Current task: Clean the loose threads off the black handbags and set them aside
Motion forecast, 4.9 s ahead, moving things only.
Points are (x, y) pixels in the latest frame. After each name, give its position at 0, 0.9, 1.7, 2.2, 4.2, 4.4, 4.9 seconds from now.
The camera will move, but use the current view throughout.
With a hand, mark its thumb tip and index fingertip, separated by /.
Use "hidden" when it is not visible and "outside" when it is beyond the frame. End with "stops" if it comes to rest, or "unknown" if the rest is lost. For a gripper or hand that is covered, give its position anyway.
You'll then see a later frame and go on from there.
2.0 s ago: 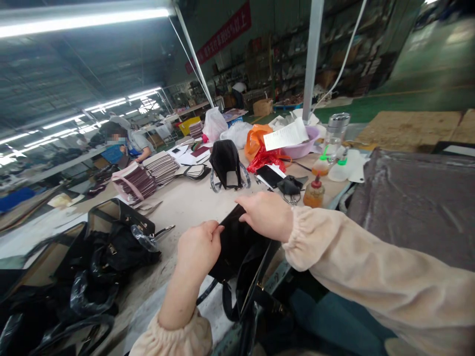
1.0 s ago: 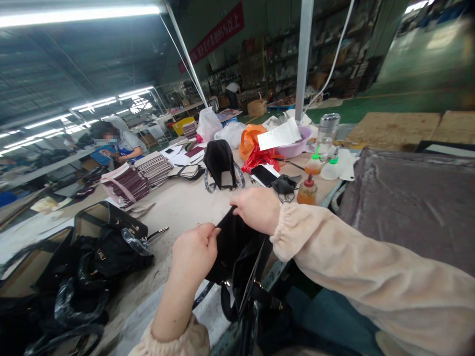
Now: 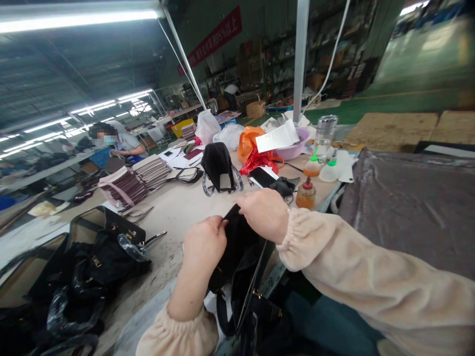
black handbag: (241, 261) (243, 260) (244, 260) (241, 260) (231, 267) (237, 265) (239, 265)
left hand: (223, 222)/(220, 231) (225, 222)/(222, 232) (225, 223)/(222, 232) (230, 211)/(231, 213) unknown
right hand: (243, 206)/(244, 209) (241, 203)/(243, 209) (240, 203)/(242, 208) (240, 204)/(239, 204) (280, 236)/(256, 215) (279, 239)/(256, 217) (256, 239)/(250, 213)

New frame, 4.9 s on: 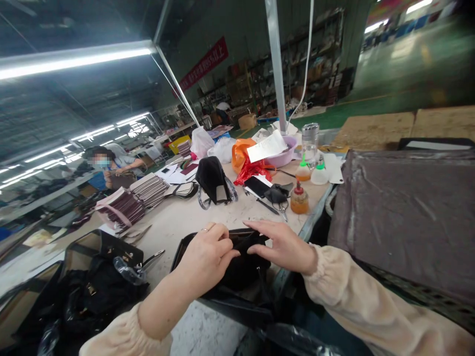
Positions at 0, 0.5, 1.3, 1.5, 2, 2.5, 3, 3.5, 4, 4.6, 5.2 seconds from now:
black handbag: (234, 279) (231, 283) (234, 282) (233, 282) (233, 282) (232, 282) (227, 282) (227, 288) (232, 287) (231, 288) (232, 292)
left hand: (236, 251)/(228, 256) (232, 242)/(228, 249) (233, 240)/(229, 251) (233, 241)/(229, 250) (233, 239)/(227, 250) (234, 236)/(227, 245) (220, 238)/(218, 247) (222, 240)/(217, 250) (220, 239)/(217, 248) (221, 237)/(217, 246) (221, 237)/(219, 244)
right hand: (248, 250)/(242, 224) (251, 241)/(243, 229) (245, 240)/(248, 243) (245, 240)/(250, 246) (244, 245)/(241, 235) (241, 235)/(248, 241) (241, 236)/(250, 243) (242, 238)/(253, 246) (248, 244)/(250, 242) (244, 241)/(252, 245) (231, 243)/(228, 235)

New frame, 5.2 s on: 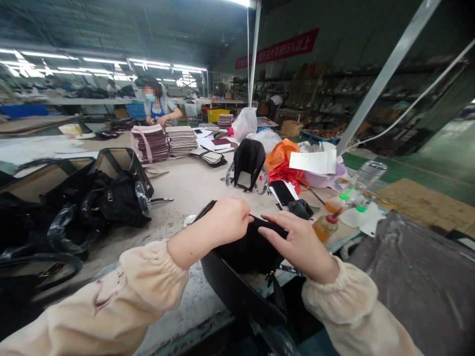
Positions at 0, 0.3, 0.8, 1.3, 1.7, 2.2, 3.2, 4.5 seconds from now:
left hand: (251, 218)/(244, 223) (249, 218)/(240, 222) (247, 214)/(240, 219) (247, 215)/(240, 221) (247, 213)/(240, 219) (248, 212)/(241, 218) (236, 209)/(225, 215) (236, 208)/(225, 214)
right hand: (263, 229)/(260, 220) (260, 224)/(258, 227) (262, 223)/(256, 219) (262, 224)/(259, 220) (264, 222)/(259, 222) (264, 219)/(263, 225) (255, 215)/(261, 226) (253, 218)/(262, 228)

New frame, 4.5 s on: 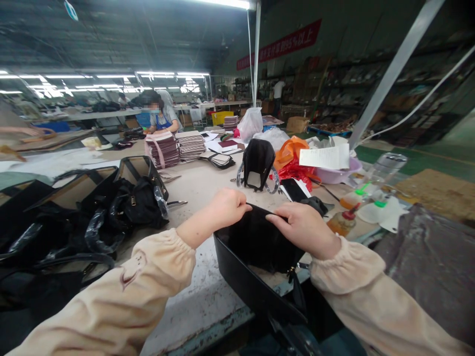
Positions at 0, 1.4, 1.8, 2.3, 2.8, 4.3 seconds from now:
left hand: (251, 207)/(241, 213) (244, 203)/(238, 210) (242, 204)/(238, 209) (236, 212)/(228, 219) (233, 208)/(229, 217) (237, 204)/(228, 215)
right hand: (269, 216)/(277, 226) (260, 210)/(271, 220) (254, 209)/(261, 216) (249, 206)/(257, 212) (251, 211)/(261, 213) (244, 206)/(253, 212)

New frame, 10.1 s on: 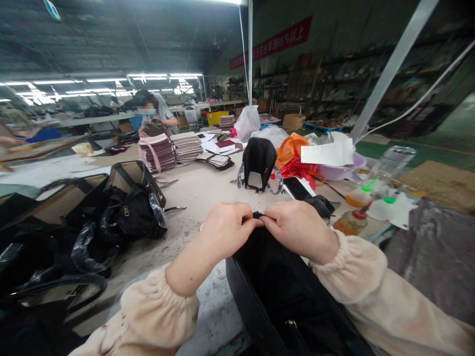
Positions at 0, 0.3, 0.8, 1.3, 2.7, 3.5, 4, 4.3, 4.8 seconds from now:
left hand: (259, 221)/(250, 227) (256, 228)/(250, 214) (251, 221)/(247, 227) (251, 217)/(248, 223) (261, 225)/(256, 234) (254, 216)/(264, 222) (257, 216)/(255, 223) (252, 214)/(250, 222) (252, 218)/(249, 224)
right hand: (265, 216)/(274, 227) (263, 217)/(272, 226) (261, 220)/(274, 229) (264, 223)/(256, 215) (273, 222)/(262, 219) (271, 224)/(261, 221) (272, 220)/(266, 225) (264, 215)/(261, 219) (263, 215)/(262, 220)

